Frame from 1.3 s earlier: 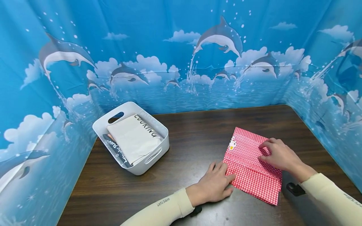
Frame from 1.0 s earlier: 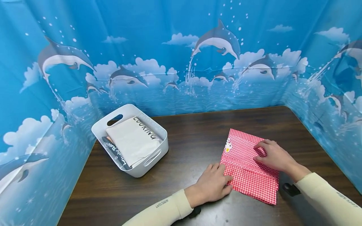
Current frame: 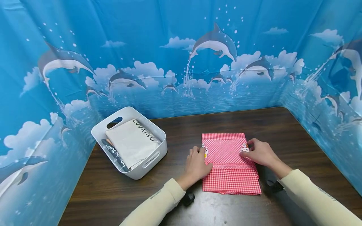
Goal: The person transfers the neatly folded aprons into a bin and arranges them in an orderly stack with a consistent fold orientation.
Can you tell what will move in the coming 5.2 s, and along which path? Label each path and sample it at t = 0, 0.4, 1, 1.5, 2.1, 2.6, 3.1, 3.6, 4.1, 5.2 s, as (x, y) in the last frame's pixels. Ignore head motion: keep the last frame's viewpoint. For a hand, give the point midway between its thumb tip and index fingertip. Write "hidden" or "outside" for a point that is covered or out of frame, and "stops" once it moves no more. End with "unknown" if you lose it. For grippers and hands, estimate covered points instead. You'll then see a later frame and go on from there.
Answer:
red gingham folded apron: (227, 161) (221, 159) (218, 157) (217, 157) (216, 156) (215, 155) (211, 141) (204, 134) (192, 126) (150, 129)
left hand: (204, 157) (199, 150) (196, 148) (195, 147) (196, 149) (194, 150) (189, 138) (182, 130) (170, 126) (128, 132)
right hand: (241, 149) (234, 148) (230, 143) (230, 143) (226, 149) (225, 149) (222, 137) (217, 133) (206, 124) (166, 122)

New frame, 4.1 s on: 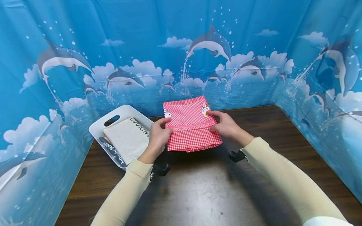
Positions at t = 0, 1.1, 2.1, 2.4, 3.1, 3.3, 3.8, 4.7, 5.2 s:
red gingham folded apron: (189, 123) (149, 127) (124, 128) (124, 131) (117, 129) stops
left hand: (167, 123) (126, 130) (102, 134) (103, 134) (95, 135) (95, 134) (99, 134) stops
right hand: (203, 121) (164, 119) (147, 121) (145, 121) (141, 121) stops

